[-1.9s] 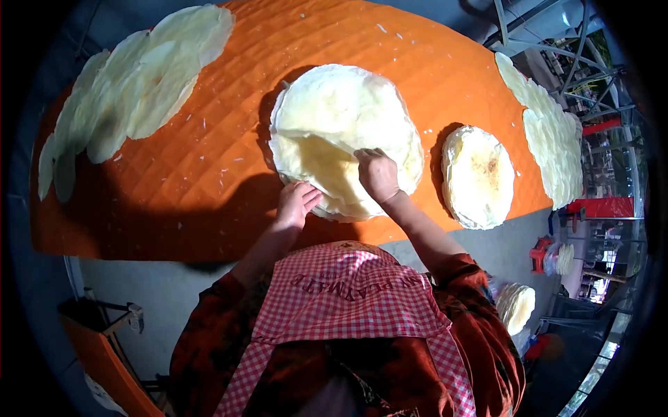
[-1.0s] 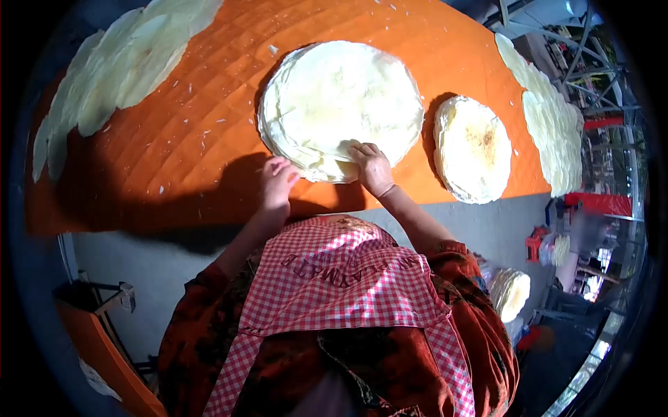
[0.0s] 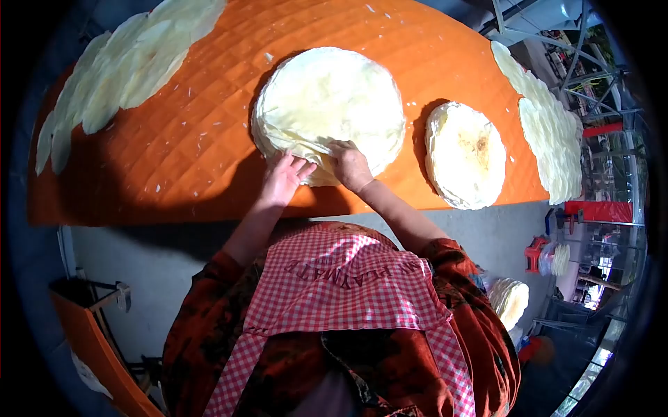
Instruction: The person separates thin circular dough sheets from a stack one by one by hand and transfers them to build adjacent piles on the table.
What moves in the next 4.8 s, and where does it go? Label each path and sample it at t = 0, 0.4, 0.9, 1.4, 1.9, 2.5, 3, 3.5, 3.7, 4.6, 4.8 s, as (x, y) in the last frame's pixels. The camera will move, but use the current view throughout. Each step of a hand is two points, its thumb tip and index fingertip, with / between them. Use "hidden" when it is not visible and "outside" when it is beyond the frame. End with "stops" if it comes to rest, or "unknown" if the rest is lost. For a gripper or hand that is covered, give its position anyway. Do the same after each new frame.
bunch of thin round dough sheets: (330, 106) (329, 106) (326, 106) (373, 23) (323, 101) (340, 63) (331, 103) (327, 108) (328, 109) outside (355, 9)
left hand: (287, 151)/(295, 143) (300, 161)/(293, 148) (304, 154)/(293, 147) (299, 154)/(293, 145) (301, 157)/(297, 149) (267, 156)/(264, 155) (289, 162)/(287, 164) (292, 155)/(289, 157) (293, 155)/(291, 155) (305, 174)/(301, 157) (288, 159)/(278, 153)
right hand: (332, 156)/(328, 148) (331, 162)/(327, 145) (319, 166)/(327, 141) (404, 9)/(407, 4) (332, 143)/(328, 138) (375, 108)/(357, 96) (342, 150)/(333, 143) (320, 169)/(322, 149) (321, 168)/(324, 148) outside (388, 65)/(376, 57)

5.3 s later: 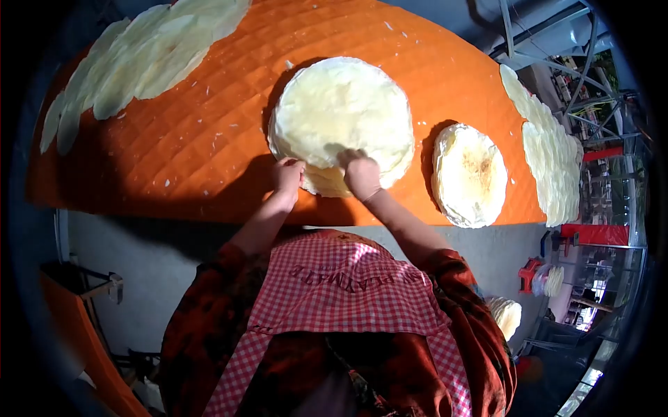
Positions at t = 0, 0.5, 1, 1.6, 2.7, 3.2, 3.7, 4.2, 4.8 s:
bunch of thin round dough sheets: (342, 113) (348, 102) (359, 115) (351, 141) (479, 177) (472, 174) stops
left hand: (303, 162)/(301, 163) (303, 139)/(308, 135) (283, 131)/(295, 124) (302, 156)/(300, 134) (453, 166)/(451, 153) (462, 171)/(466, 149) (404, 187)/(404, 186) (307, 165)/(315, 167) (326, 157)/(324, 155)
right hand: (349, 164)/(343, 158) (355, 147)/(356, 143) (430, 111)/(423, 110) (403, 153)/(409, 154) (506, 200)/(506, 200) (473, 204)/(484, 190) (468, 181)/(472, 173) (361, 158)/(354, 150) (354, 164)/(351, 152)

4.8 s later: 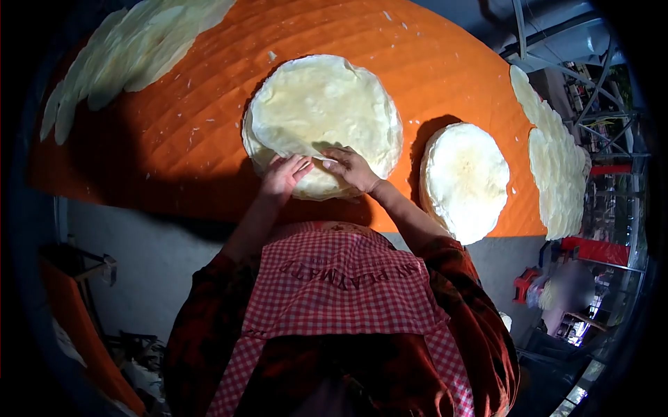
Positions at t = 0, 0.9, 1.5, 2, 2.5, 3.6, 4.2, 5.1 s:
bunch of thin round dough sheets: (326, 117) (317, 116) (302, 70) (322, 123) (325, 120) (319, 116) (317, 87) (346, 153)
left hand: (295, 158)/(294, 156) (253, 98)/(268, 87) (225, 75)/(255, 57) (288, 169)/(290, 156) (303, 169)/(291, 157) (284, 167)/(287, 163) (269, 153)/(267, 145) (286, 133)/(285, 127)
right hand: (325, 167)/(326, 152) (357, 167)/(348, 139) (338, 157)/(336, 141) (310, 184)/(309, 157) (315, 177)/(315, 156) (326, 154)/(319, 148) (350, 105)/(345, 107) (409, 164)/(413, 145)

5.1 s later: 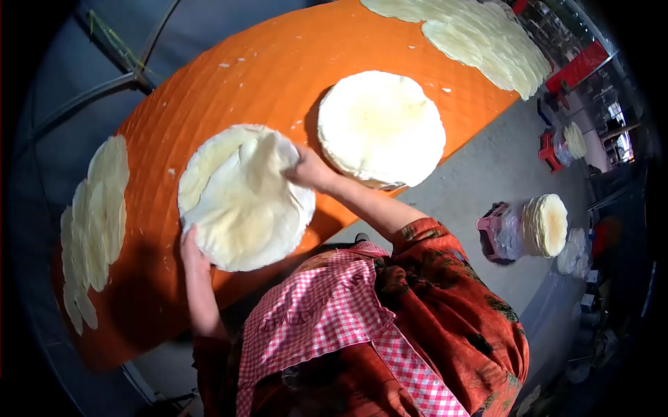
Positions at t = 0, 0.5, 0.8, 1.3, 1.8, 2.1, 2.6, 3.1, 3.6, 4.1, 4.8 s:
bunch of thin round dough sheets: (250, 200) (384, 117) (387, 127) (376, 129) stops
bunch of thin round dough sheets: hidden (235, 189) (235, 189) (235, 189) (235, 189) (235, 189) (233, 191) (231, 193) (232, 188) (220, 52) (227, 190)
left hand: (194, 225)/(196, 219) (325, 121)/(324, 118) (341, 146)/(336, 143) (406, 175)/(408, 145) (328, 207)/(327, 205) (229, 271)/(231, 269) (208, 252)/(214, 247) (213, 247)/(213, 243) (230, 235)/(226, 234) (228, 235)/(223, 234) (217, 247)/(222, 240)
right hand: (283, 172)/(279, 154) (441, 102)/(439, 91) (436, 123)/(436, 113) (411, 104)/(413, 82) (356, 103)/(351, 93) (246, 253)/(233, 237) (242, 242)/(231, 228) (229, 249)/(226, 222) (233, 232)/(226, 218) (187, 29)/(192, 27) (225, 236)/(219, 231)

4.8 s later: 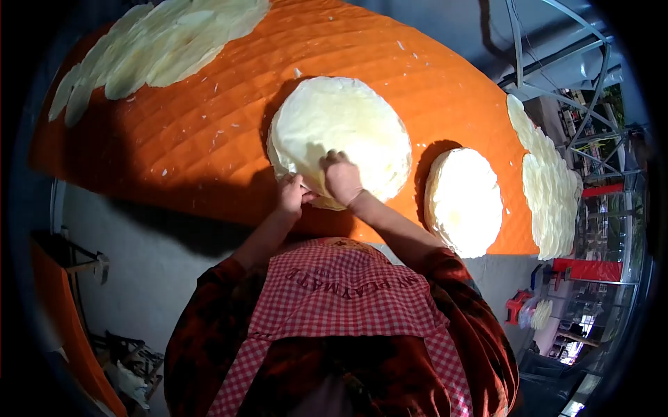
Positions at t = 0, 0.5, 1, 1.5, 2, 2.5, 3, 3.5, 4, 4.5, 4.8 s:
bunch of thin round dough sheets: (340, 138) (339, 141) (350, 105) (344, 137) (340, 146) (340, 144) (333, 120) (434, 40) (339, 127) (338, 128) (355, 114)
left hand: (301, 174)/(306, 172) (301, 175)/(305, 175) (270, 157)/(272, 159) (304, 202)/(303, 198) (313, 196)/(312, 188) (315, 192)/(316, 185) (314, 187)/(314, 186) (314, 185)/(311, 183) (312, 195)/(316, 191) (306, 179)/(312, 173) (288, 168)/(289, 159)
right hand: (326, 175)/(325, 166) (340, 190)/(338, 172) (387, 111)/(380, 108) (356, 183)/(350, 176) (330, 196)/(328, 180) (322, 199)/(325, 176) (364, 115)/(365, 110) (444, 19)/(440, 14) (343, 159)/(339, 155) (337, 165)/(343, 164) (433, 104)/(427, 91)

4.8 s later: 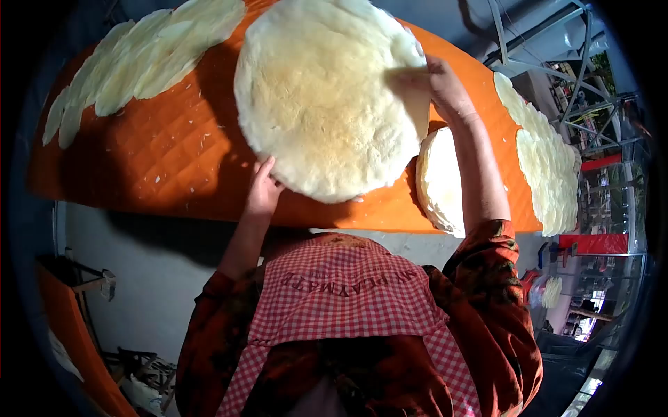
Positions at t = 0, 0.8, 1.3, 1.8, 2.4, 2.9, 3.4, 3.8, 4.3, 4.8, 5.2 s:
bunch of thin round dough sheets: (332, 100) (405, 138) (461, 181) (470, 184) (455, 181) stops
thin round dough sheet: hidden hidden (341, 136) (341, 136) (341, 136) (334, 128) (312, 144) (291, 145) (289, 151) (313, 94) (335, 15)
left hand: (271, 159)/(273, 151) (357, 144)/(351, 124) (436, 178)/(432, 171) (446, 182)/(444, 165) (432, 224)/(429, 224) (288, 188)/(294, 187) (257, 148)/(265, 146) (240, 178)/(271, 170) (272, 207)/(271, 189) (261, 197)/(259, 193) (261, 198)/(259, 191)
right hand: (402, 76)/(395, 65) (469, 149)/(471, 136) (490, 209)/(494, 203) (502, 204)/(517, 197) (479, 150)/(485, 143) (341, 168)/(338, 163) (332, 197)/(322, 171) (294, 206)/(292, 186) (287, 207)/(283, 186) (342, 80)/(346, 78) (342, 51)/(338, 47)

